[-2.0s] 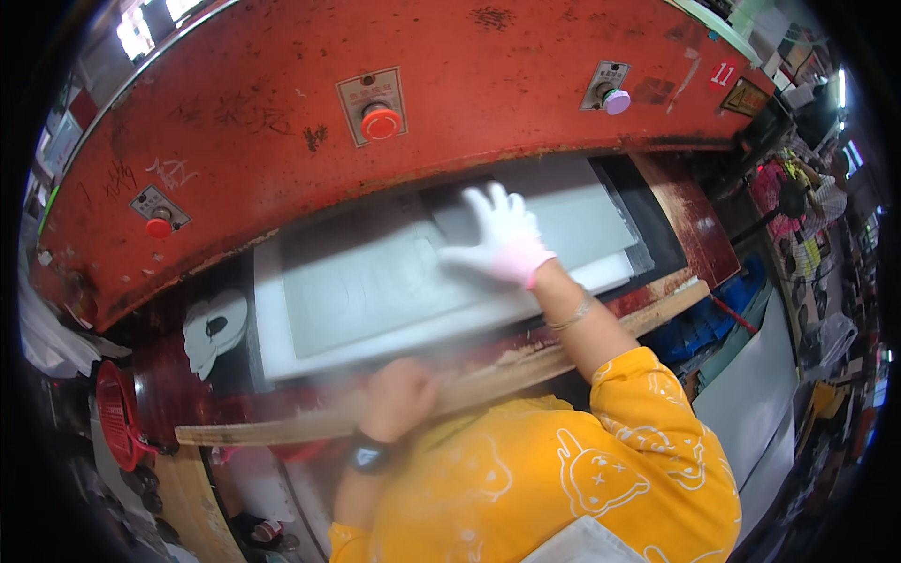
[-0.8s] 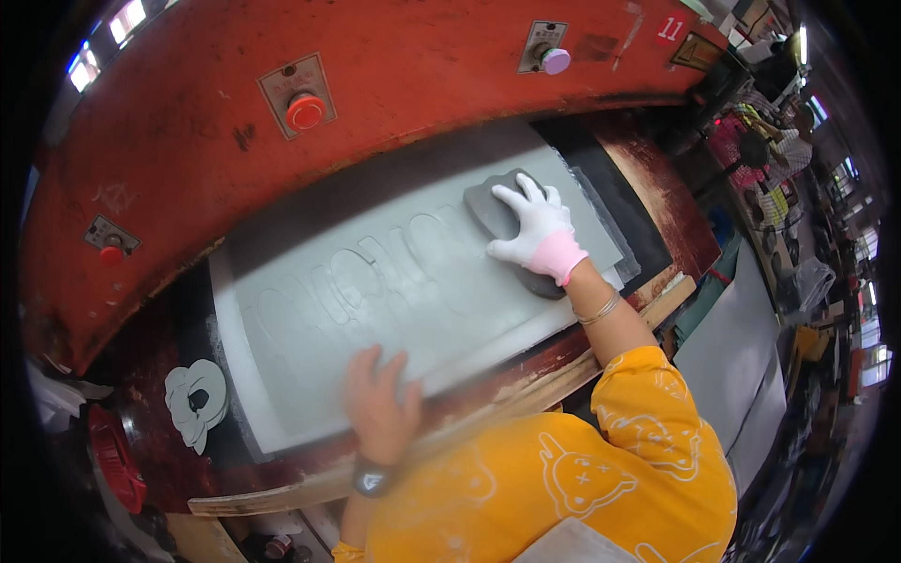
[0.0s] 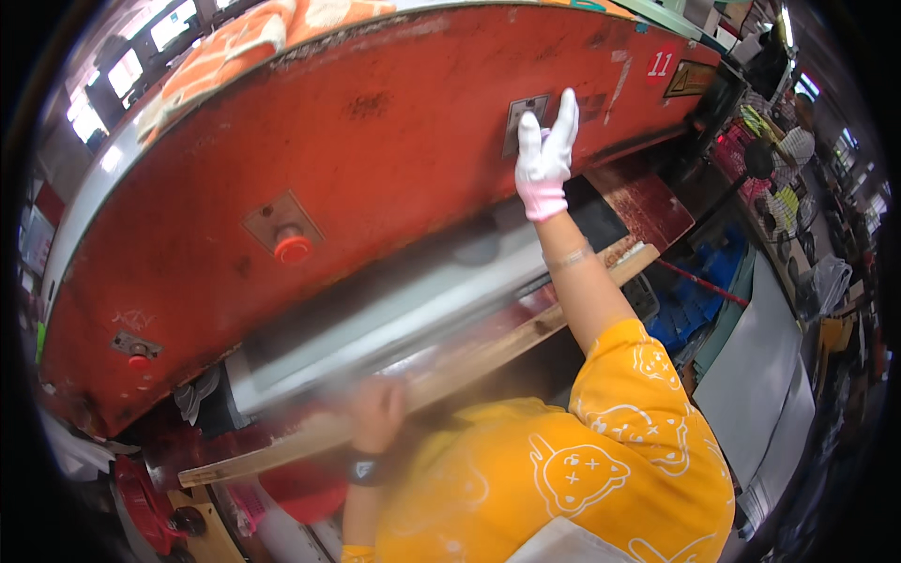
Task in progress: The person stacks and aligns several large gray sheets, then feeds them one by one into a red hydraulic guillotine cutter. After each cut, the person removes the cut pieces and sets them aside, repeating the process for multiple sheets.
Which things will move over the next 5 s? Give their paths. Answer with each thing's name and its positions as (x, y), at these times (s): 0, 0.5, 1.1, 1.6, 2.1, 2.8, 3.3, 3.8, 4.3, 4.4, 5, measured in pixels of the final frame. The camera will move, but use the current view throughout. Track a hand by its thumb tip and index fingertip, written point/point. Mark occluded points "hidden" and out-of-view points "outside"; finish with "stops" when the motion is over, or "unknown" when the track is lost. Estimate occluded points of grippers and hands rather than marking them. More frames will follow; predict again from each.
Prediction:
dark gray metal cutting die: (476, 245) (476, 245) (476, 245) (463, 415) (603, 380) (610, 406) stops
large gray sheet: (387, 307) (387, 307) (387, 307) (385, 438) (408, 462) (445, 497) (440, 498) (453, 489) (430, 488) (429, 491) (430, 520)
sliding red press table with wooden handle: (443, 366) (409, 374) (429, 423) (480, 514) stops
bunch of gray U-shaped cut pieces: hidden hidden hidden hidden hidden (527, 485) (501, 467) (327, 460) (467, 535) (463, 532) (430, 522)
left hand: (398, 386)/(395, 387) (339, 433)/(337, 433) (356, 495)/(352, 495) (408, 542)/(378, 504) outside/(389, 548) (547, 512)/(549, 484) (471, 456)/(481, 474) (336, 488)/(344, 462) (472, 545)/(480, 523) (475, 546)/(475, 520) (439, 537)/(447, 496)
right hand: (518, 124)/(567, 99) (450, 387)/(458, 379) (448, 419)/(453, 393) (470, 455)/(472, 406) (599, 418)/(613, 382) (562, 518)/(553, 512) (518, 528)/(515, 500) (520, 524)/(519, 495) (521, 518)/(522, 493) (520, 518)/(521, 494) outside/(459, 550)

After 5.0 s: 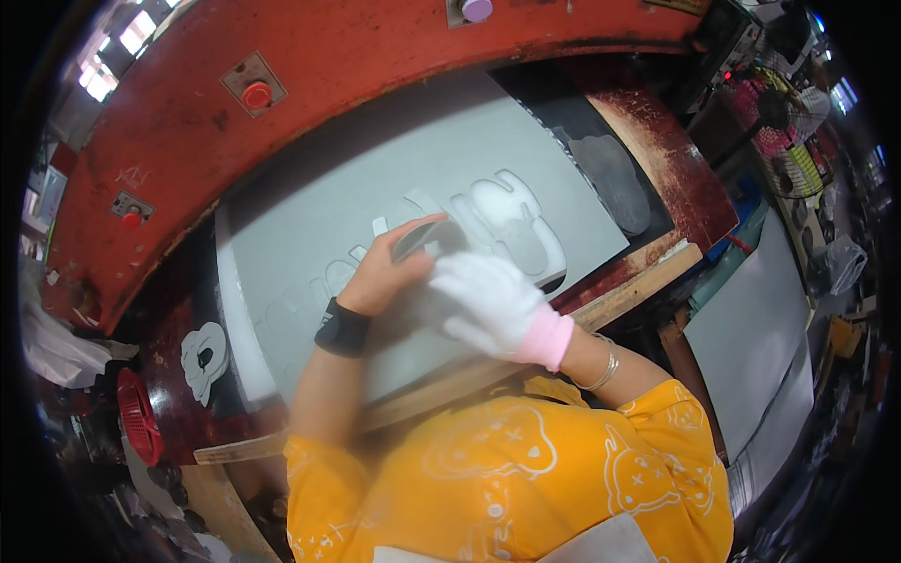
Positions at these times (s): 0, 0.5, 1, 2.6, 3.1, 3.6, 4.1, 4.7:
large gray sheet: (420, 239) (418, 255) (397, 270) (311, 110) (350, 91) (342, 94) (338, 90) (359, 96)
bunch of gray U-shaped cut pieces: (420, 242) (326, 151) (238, 137) (313, 112) (248, 62) (311, 172) (287, 148) (205, 86)
left hand: (426, 255)/(442, 217) (290, 110)/(292, 135) (225, 179)/(244, 141) (314, 107)/(312, 98) (253, 81)/(258, 62) (327, 191)/(325, 155) (262, 131)/(286, 127) (174, 70)/(182, 73)
right hand: (460, 325)/(446, 282) (464, 336)/(441, 296) (463, 338)/(443, 295) (355, 154)/(353, 148) (364, 149)/(355, 144) (365, 151)/(357, 145) (322, 178)/(305, 160) (327, 193)/(306, 175)

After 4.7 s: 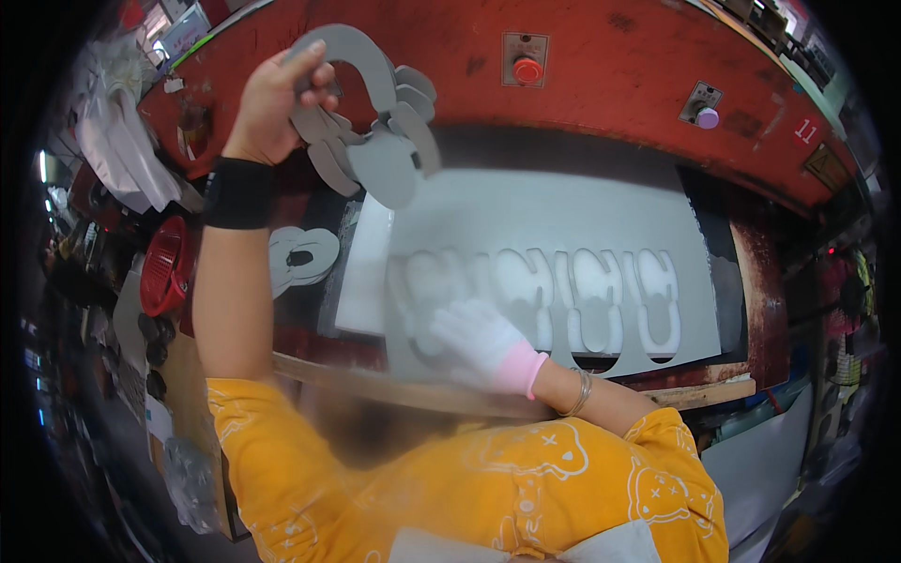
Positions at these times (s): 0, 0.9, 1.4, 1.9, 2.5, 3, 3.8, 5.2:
dark gray metal cutting die: (729, 300) (729, 300) (729, 300) (729, 300) (723, 302) (737, 293) (451, 251) (440, 252)
large gray sheet: (549, 260) (547, 263) (547, 263) (557, 275) (583, 295) (536, 297) (527, 219) (527, 219)
bunch of gray U-shaped cut pieces: (363, 113) (387, 229) (295, 262) stops
left hand: (331, 48)/(340, 63) (351, 184)/(368, 192) (334, 281)/(313, 244) (387, 344)/(375, 315) (499, 462)/(508, 447) (415, 383)/(422, 371) (417, 337)/(416, 322) (414, 330)/(411, 320)
right hand: (457, 369)/(442, 333) (472, 263)/(472, 221) (595, 293)/(592, 264) (708, 332)/(717, 314) (707, 336)/(734, 304) (731, 303)/(734, 269) (433, 277)/(456, 219) (413, 254)/(437, 200)

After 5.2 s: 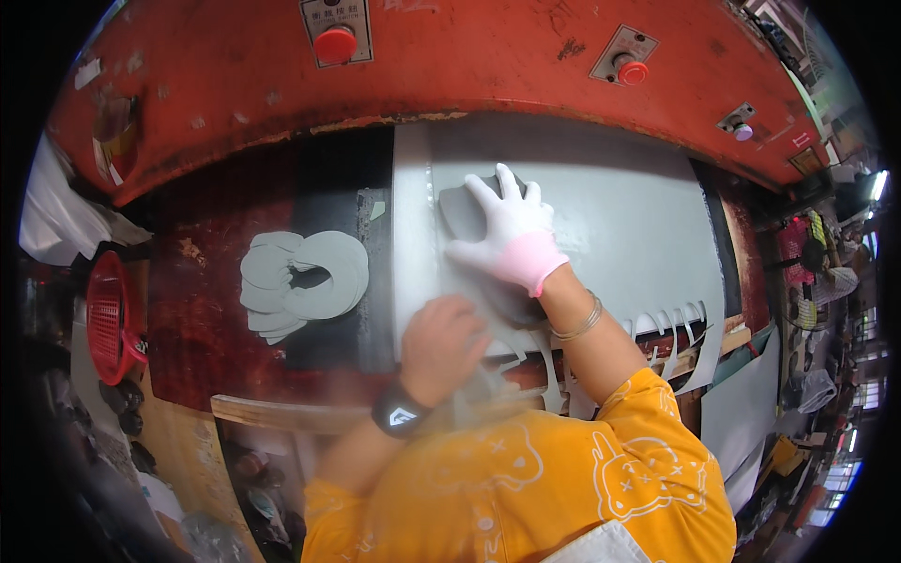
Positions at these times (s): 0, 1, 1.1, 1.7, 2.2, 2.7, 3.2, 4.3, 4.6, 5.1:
dark gray metal cutting die: (496, 242) hidden hidden hidden (474, 200) (554, 216) (564, 216) hidden hidden (558, 153)
large gray sheet: (577, 253) (577, 253) (577, 253) (577, 253) (577, 253) (580, 260) (580, 254) (564, 202) stops
sliding red press table with wooden handle: (521, 387) (501, 234) (502, 233) (505, 223) (526, 313) (543, 380) (543, 380) (541, 211) (548, 209) (539, 257)
left hand: (482, 336)/(478, 326) (484, 223)/(477, 224) (484, 219)/(477, 220) (485, 218)/(477, 220) (464, 265)/(460, 256) (491, 319)/(458, 266) (480, 303)/(463, 258) (505, 200)/(490, 201) (501, 201)/(488, 203) (509, 257)/(498, 256)
right hand: (462, 247)/(480, 180) (694, 142)/(714, 134) (670, 156)/(690, 136) (583, 238)/(598, 222) (467, 219)/(484, 154) (566, 271)/(564, 208) (553, 259)/(565, 217) (619, 215)/(615, 196) (615, 211)/(614, 202) (610, 191)/(610, 186)

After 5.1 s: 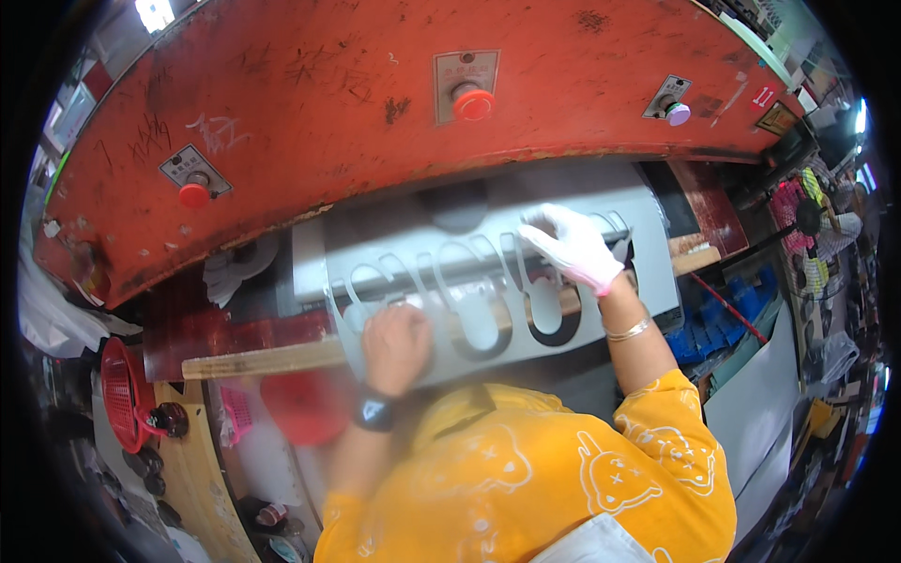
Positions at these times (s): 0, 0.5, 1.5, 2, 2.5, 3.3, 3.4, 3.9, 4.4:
dark gray metal cutting die: (459, 205) (467, 261) (537, 212) (537, 212) (537, 212) (537, 212) (538, 221) (594, 268) (623, 252)
large gray sheet: (496, 253) (496, 253) (496, 253) (496, 253) (496, 253) (496, 253) (496, 253) (496, 298) (493, 284)
sliding red press table with wooden handle: (467, 312) (501, 409) (484, 373) (481, 278) (479, 266) (514, 353) (533, 421) stops
left hand: (429, 321)/(417, 322) (458, 381)/(448, 356) (468, 387)/(463, 379) (441, 283)/(423, 287) (424, 271)/(411, 275) (450, 359)/(441, 360) (467, 354)/(456, 330) (480, 392)/(478, 351) (472, 389)/(472, 347)
right hand: (520, 234)/(529, 223) (465, 317)/(470, 255) (576, 209)/(586, 182) (650, 109)/(692, 106) (587, 251)/(593, 238) (508, 257)/(522, 198) (508, 276)/(517, 221) (593, 301)/(583, 244) (606, 291)/(613, 245)

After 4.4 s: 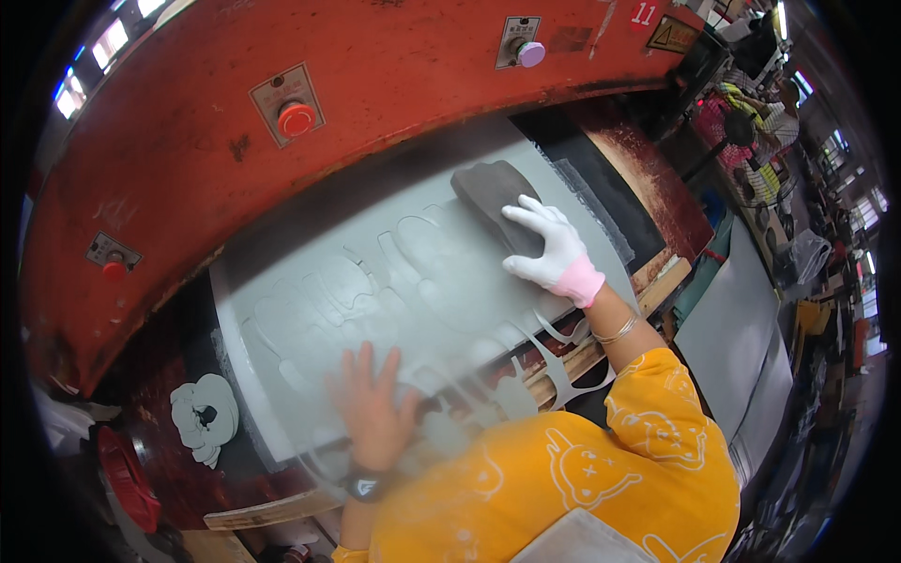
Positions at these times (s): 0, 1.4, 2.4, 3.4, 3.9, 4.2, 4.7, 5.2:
dark gray metal cutting die: (507, 214) hidden (491, 197) (619, 213) stops
large gray sheet: (420, 289) (406, 295) (406, 295) (406, 295) (406, 301) (405, 314) (418, 323) (404, 303)
sliding red press table with wooden handle: (479, 408) (416, 291) (486, 385) (498, 401) stops
left hand: (410, 396)/(395, 354) (351, 304)/(340, 314) (414, 374)/(403, 361) (355, 438)/(337, 412) (356, 407)/(336, 378) (351, 390)/(331, 358) (412, 347)/(392, 294) (580, 341)/(592, 280)
right hand: (516, 261)/(509, 212) (557, 199)/(565, 203) (488, 248)/(491, 193) (612, 246)/(616, 218) (613, 279)/(615, 256) (637, 304)/(639, 281) (645, 316)/(649, 297) (617, 288)/(622, 266)

